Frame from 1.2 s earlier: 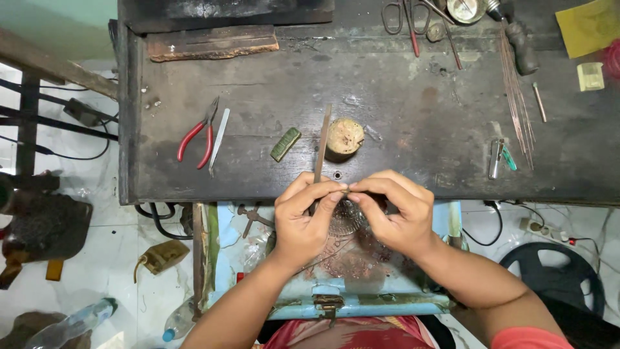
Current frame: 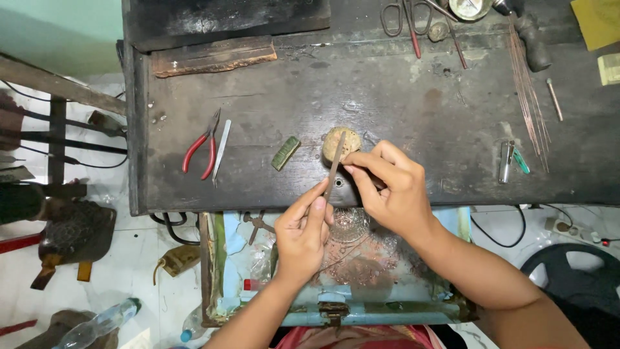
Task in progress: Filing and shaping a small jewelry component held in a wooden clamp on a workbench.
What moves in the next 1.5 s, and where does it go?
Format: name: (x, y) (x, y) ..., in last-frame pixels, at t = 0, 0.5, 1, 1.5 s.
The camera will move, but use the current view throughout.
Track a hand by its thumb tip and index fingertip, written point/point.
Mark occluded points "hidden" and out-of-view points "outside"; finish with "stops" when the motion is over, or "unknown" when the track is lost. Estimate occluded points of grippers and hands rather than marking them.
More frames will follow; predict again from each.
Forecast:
flat metal hand file: (333, 172) (334, 168) (337, 154) (329, 180)
left hand: (320, 202)/(325, 180) (322, 199)/(327, 177) (325, 179)/(330, 157) (318, 209)/(323, 189)

